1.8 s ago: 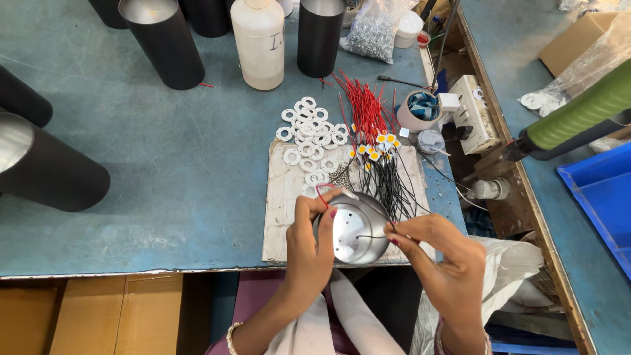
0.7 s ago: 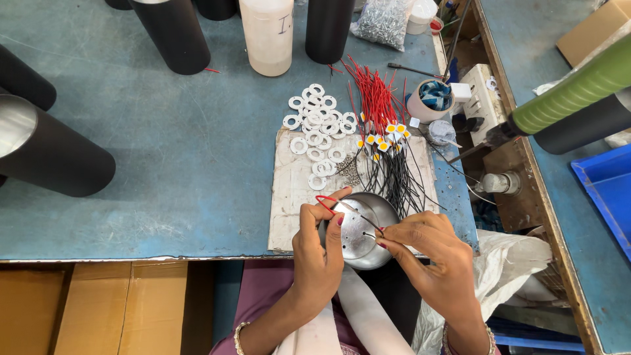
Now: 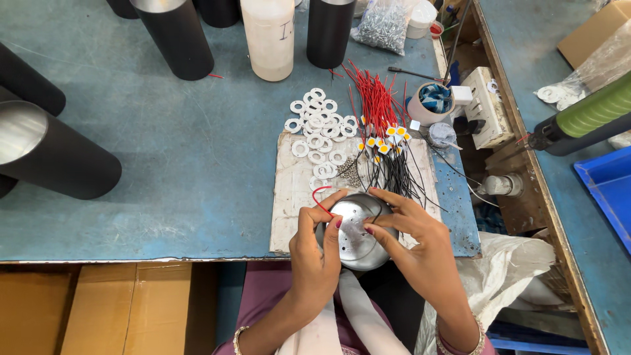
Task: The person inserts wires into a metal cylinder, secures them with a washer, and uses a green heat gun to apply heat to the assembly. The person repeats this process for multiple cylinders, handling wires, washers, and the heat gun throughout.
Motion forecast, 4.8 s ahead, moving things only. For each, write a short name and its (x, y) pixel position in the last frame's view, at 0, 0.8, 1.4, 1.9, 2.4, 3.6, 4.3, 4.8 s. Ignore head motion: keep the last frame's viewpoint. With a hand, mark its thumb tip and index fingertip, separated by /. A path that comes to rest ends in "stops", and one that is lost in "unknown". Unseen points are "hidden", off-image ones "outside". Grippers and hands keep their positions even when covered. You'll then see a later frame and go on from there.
black metal cylinder with silver inside: (359, 233) (354, 229) (354, 229) (350, 230) (352, 231) (352, 224) (346, 218) (347, 215)
LED chip with red and black wires: (348, 190) (343, 184) (351, 177) (352, 173) (352, 176) (365, 181) (347, 195) (341, 192)
left hand: (337, 217)/(329, 219) (333, 215)/(325, 217) (338, 216)/(334, 214) (337, 211)/(337, 204) (340, 214)/(343, 203) (324, 215)/(329, 208) (338, 199)/(341, 196) (326, 199)/(325, 201)
right hand: (370, 231)/(372, 221) (378, 230)/(378, 219) (361, 222)/(361, 216) (358, 224)/(357, 215) (358, 223)/(357, 214) (365, 217)/(367, 209) (368, 213)/(369, 203) (365, 208)/(367, 200)

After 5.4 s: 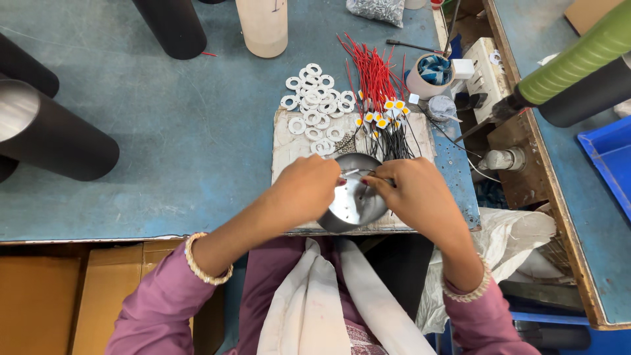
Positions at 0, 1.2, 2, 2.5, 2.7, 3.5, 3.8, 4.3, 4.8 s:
black metal cylinder with silver inside: (352, 193) (363, 225) (348, 193) (350, 191) (347, 191) (353, 189) (352, 189) (350, 189) (346, 188)
LED chip with red and black wires: (350, 173) (352, 196) (352, 179) (356, 173) (349, 170) (349, 171) (353, 172) (351, 168) (354, 167)
left hand: (332, 181)/(331, 179) (344, 208)/(346, 197) (338, 187)/(342, 182) (347, 186)/(349, 176) (337, 177)/(341, 174) (345, 178)/(354, 166) (348, 177)/(356, 169) (350, 175)/(353, 157) (327, 182)/(326, 176)
right hand: (367, 180)/(375, 183) (357, 277)/(389, 175) (370, 192)/(367, 181) (366, 180)/(360, 174) (368, 186)/(364, 176) (370, 187)/(381, 180) (364, 178)/(365, 163) (367, 179)/(359, 168) (369, 169)/(368, 165)

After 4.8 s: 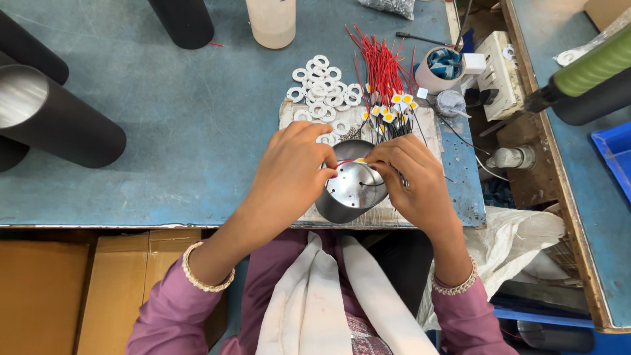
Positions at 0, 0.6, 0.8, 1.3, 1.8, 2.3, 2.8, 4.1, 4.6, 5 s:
LED chip with red and black wires: (360, 161) (353, 160) (348, 166) (349, 168) (354, 164) (350, 168) (361, 174) (347, 170) stops
left hand: (332, 175)/(331, 169) (337, 170)/(337, 165) (338, 178)/(336, 172) (342, 172)/(345, 164) (342, 174)/(343, 166) (339, 176)/(337, 172) (349, 177)/(348, 174) (335, 176)/(338, 173) stops
right hand: (375, 163)/(374, 160) (368, 163)/(367, 155) (361, 174)/(359, 167) (363, 174)/(362, 166) (380, 174)/(382, 166) (368, 179)/(371, 177) (373, 187)/(381, 191) (435, 157)/(431, 151) (459, 151)/(458, 150) (454, 120)/(455, 112)

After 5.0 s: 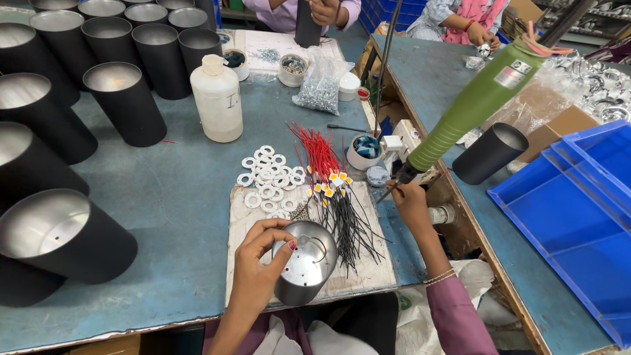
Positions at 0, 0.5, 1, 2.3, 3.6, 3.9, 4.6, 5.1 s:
LED chip with red and black wires: (302, 241) (302, 239) (304, 237) (309, 237) (313, 228) stops
small paste applicator stick: (387, 182) (384, 181) (388, 178) (430, 213) (304, 242) (302, 242) (309, 245) (322, 233)
left hand: (292, 246)/(292, 242) (293, 245)/(294, 240) (294, 243)/(295, 239) (299, 244)/(300, 240) (299, 233)/(308, 236) (298, 231)/(310, 236) (296, 229)/(309, 234) (298, 234)/(304, 241)
right hand: (390, 187)/(389, 180) (387, 178)/(386, 176) (399, 167)/(397, 167) (454, 221)/(446, 215) (333, 256)/(331, 247) (337, 259)/(332, 248) (352, 258)/(341, 247) (356, 237)/(352, 227)

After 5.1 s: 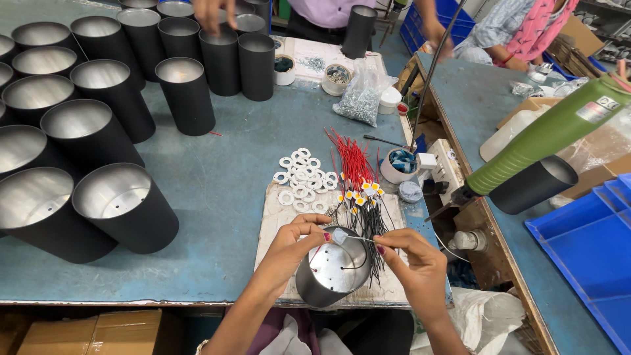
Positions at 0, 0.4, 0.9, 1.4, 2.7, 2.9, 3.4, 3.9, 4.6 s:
LED chip with red and black wires: (339, 237) (338, 238) (337, 238) (331, 240) (336, 245) (336, 245) (339, 244) (322, 242) (324, 244)
small paste applicator stick: (361, 239) (358, 240) (368, 244) (512, 213) (357, 257) (357, 259) (360, 252) (514, 223) (420, 199)
left hand: (324, 238)/(328, 246) (324, 240)/(325, 246) (322, 240)/(324, 247) (318, 244)/(321, 247) (323, 253)/(327, 252) (323, 251)/(327, 252) (325, 252)/(328, 248) (309, 248)/(312, 243) (309, 251)/(313, 245)
right hand: (381, 250)/(378, 239) (379, 253)/(376, 242) (392, 257)/(391, 246) (527, 230)/(528, 225) (372, 270)/(371, 260) (377, 272)/(374, 263) (379, 268)/(379, 258) (526, 231)/(527, 228) (471, 193)/(469, 186)

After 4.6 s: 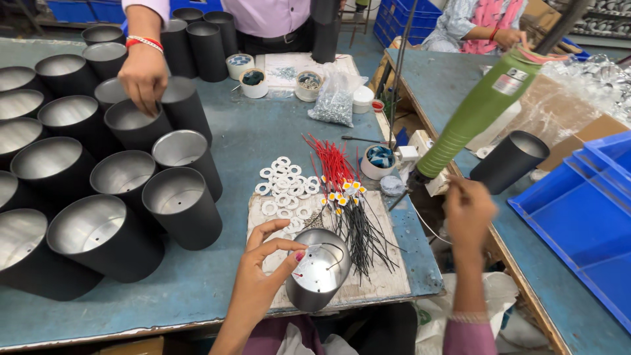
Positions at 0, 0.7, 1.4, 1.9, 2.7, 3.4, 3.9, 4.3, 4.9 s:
black metal cylinder with silver inside: (317, 270) (323, 270) (326, 269) (330, 276) (333, 291) (333, 282) (335, 282) (335, 283) (338, 286)
LED chip with red and black wires: (314, 248) (320, 250) (335, 251) (331, 263) (334, 283) (329, 281) (335, 282) (334, 285) hidden
left hand: (300, 257)/(303, 251) (296, 269)/(299, 258) (317, 264)/(319, 257) (305, 272)/(309, 272) (326, 292)/(330, 281) (326, 292)/(322, 275) (329, 291)/(329, 267) (322, 280)/(326, 264) (327, 280)/(327, 265)
right hand: (452, 179)/(450, 173) (340, 251)/(339, 240) (351, 256)/(351, 250) (344, 272)/(349, 267) (349, 291)/(354, 283) (365, 312)/(342, 289) (361, 320)/(347, 296) (353, 326)/(343, 292) (353, 332)/(347, 305)

